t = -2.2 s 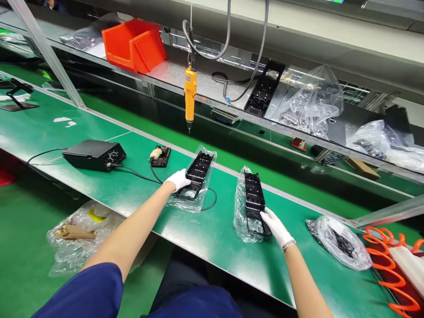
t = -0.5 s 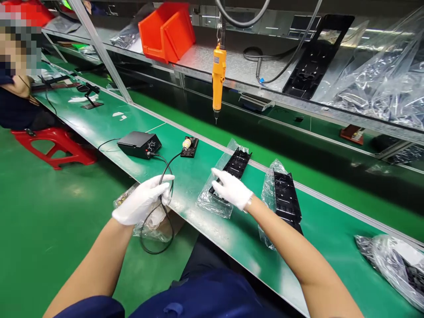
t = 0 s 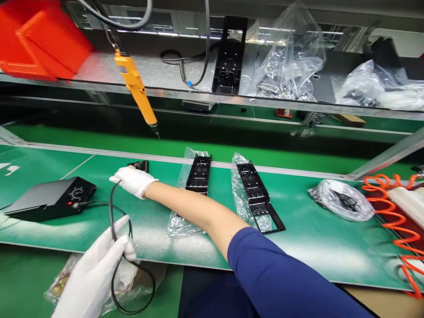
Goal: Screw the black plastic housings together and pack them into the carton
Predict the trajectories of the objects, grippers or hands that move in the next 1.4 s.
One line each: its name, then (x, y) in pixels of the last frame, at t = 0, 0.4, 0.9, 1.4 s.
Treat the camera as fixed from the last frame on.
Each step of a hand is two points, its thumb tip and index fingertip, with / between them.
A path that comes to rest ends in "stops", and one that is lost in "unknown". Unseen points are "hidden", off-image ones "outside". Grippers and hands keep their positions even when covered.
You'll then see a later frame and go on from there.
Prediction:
corded soldering iron with yellow-taped handle: (137, 157) (151, 131) (328, 152) (307, 184)

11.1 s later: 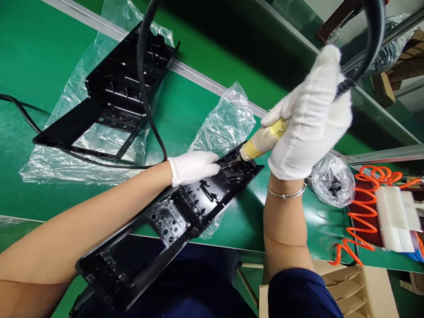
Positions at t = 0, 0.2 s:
right hand: (331, 58)/(289, 52) (336, 58)/(288, 71)

